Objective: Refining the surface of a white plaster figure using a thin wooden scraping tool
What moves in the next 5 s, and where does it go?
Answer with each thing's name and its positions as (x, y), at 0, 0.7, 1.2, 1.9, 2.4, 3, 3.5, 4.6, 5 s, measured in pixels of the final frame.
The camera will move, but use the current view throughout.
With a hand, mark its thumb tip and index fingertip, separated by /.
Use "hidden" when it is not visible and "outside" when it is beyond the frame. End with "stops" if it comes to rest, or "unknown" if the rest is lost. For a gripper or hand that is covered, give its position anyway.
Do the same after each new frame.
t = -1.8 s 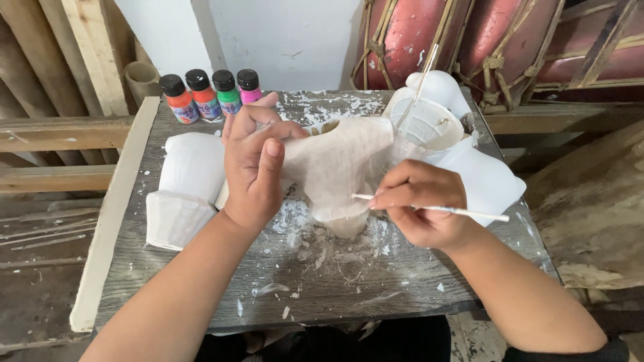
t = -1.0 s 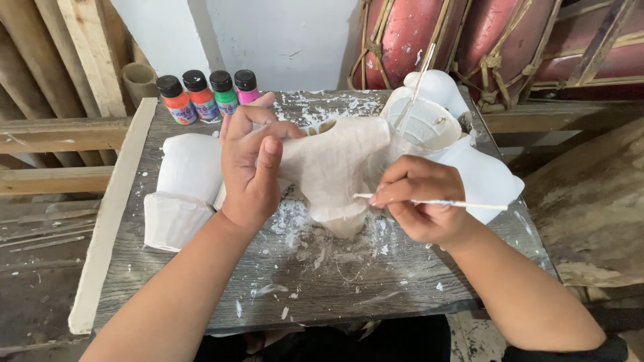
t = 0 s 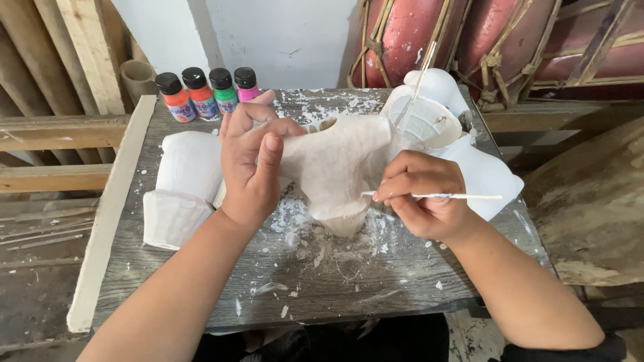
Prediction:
thin white brush-like tool: (432, 195) (391, 235) (439, 202) (433, 211) (435, 214) (420, 224) (418, 218) (439, 206) (443, 217)
right hand: (384, 191)/(376, 201) (351, 222)/(355, 210) (395, 179)/(392, 205) (394, 184)/(389, 217) (395, 186)/(393, 217) (383, 196)/(380, 230) (380, 190)/(376, 221) (407, 173)/(397, 203) (404, 190)/(393, 211)

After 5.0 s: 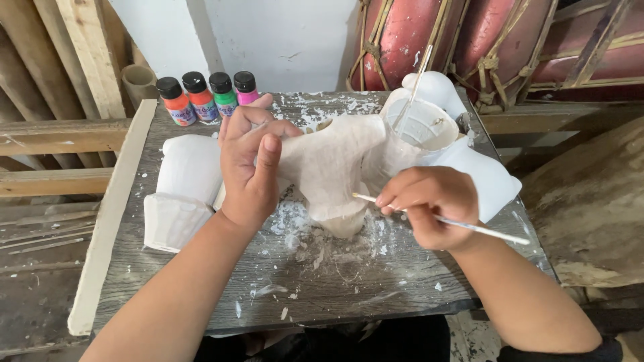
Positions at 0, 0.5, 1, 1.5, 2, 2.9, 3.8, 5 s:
thin white brush-like tool: (441, 218) (548, 98) (416, 106) (411, 113) (405, 123) (404, 123) (403, 122) (479, 77)
left hand: (270, 137)/(297, 137) (270, 136)/(302, 140) (271, 137)/(301, 144) (273, 138)/(302, 141) (274, 138)/(296, 139) (274, 139)/(297, 140) (275, 139)/(298, 140) (307, 142)/(308, 125)
right hand: (403, 192)/(391, 213) (519, 102)/(530, 81) (405, 128)/(405, 127) (402, 121)/(395, 127) (396, 134)/(388, 136) (397, 131)/(390, 138) (398, 127)/(392, 134) (534, 51)/(517, 57)

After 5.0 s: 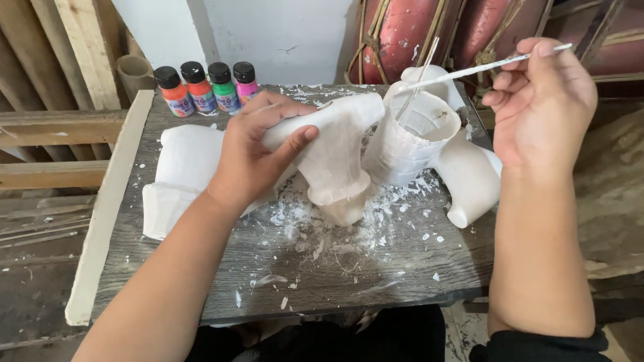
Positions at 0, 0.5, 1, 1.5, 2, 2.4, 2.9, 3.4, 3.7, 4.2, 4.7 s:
white plaster torso figure: (331, 156) (327, 157) (324, 165) (323, 173) (320, 175) (323, 173) (324, 180) stops
thin white brush-like tool: (484, 67) (539, 87) (475, 180) (459, 171) (458, 180) (444, 198) (409, 250) (396, 255) (392, 254) (418, 257) (415, 259)
left hand: (314, 130)/(314, 113) (293, 117)/(305, 109) (273, 110)/(295, 127) (293, 132)/(288, 135) (287, 146)/(295, 136) (289, 142)/(290, 140) (293, 145)/(290, 143) (294, 147)/(293, 143) (298, 149)/(294, 144) stops
right hand: (540, 41)/(523, 48) (565, 65)/(582, 58) (463, 175)/(457, 153) (446, 178)/(461, 164) (428, 186)/(434, 182) (417, 204)/(413, 203) (373, 249)/(373, 246) (363, 248)/(363, 249) (358, 250)/(359, 248) (377, 231)/(384, 239) (379, 234)/(384, 247)

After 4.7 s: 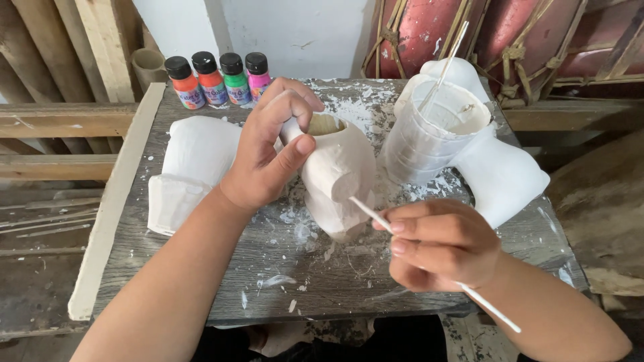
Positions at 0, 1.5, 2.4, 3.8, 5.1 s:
thin white brush-like tool: (435, 264) (420, 262) (408, 261) (432, 262) (439, 245)
right hand: (393, 236)/(399, 250) (382, 253)/(371, 262) (371, 259)/(360, 262) (391, 250)/(379, 250) (402, 221)/(386, 233)

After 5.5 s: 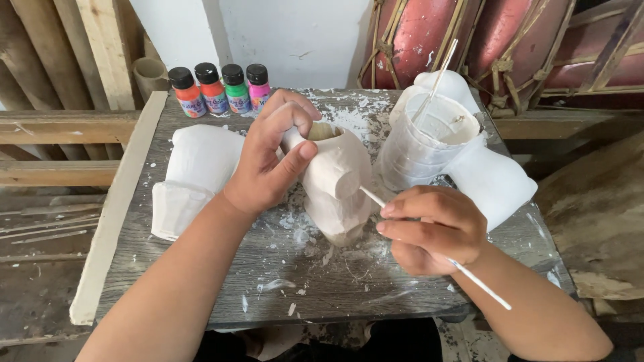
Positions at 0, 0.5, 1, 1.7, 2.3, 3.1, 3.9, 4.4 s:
thin white brush-like tool: (435, 247) (435, 257) (425, 264) (404, 263) (431, 252) (401, 259) (419, 265) (416, 234)
right hand: (399, 229)/(384, 238) (396, 245)/(384, 252) (389, 251)/(377, 256) (367, 254)/(357, 256) (394, 234)/(382, 241) (365, 251)/(356, 256) (386, 251)/(369, 259) (375, 224)/(369, 219)

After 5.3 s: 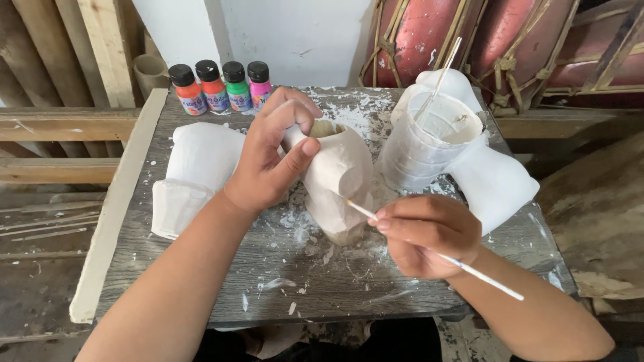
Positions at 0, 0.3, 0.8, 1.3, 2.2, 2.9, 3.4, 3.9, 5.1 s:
thin white brush-like tool: (435, 249) (435, 245) (444, 239) (546, 90) (420, 111) (426, 112) (421, 119) (422, 117) (424, 123)
right hand: (393, 224)/(377, 233) (392, 215)/(375, 224) (400, 207)/(385, 219) (540, 84)/(533, 89) (430, 126)/(416, 135) (430, 124)/(432, 141) (436, 131)/(429, 146) (434, 129)/(427, 145) (439, 136)/(430, 149)

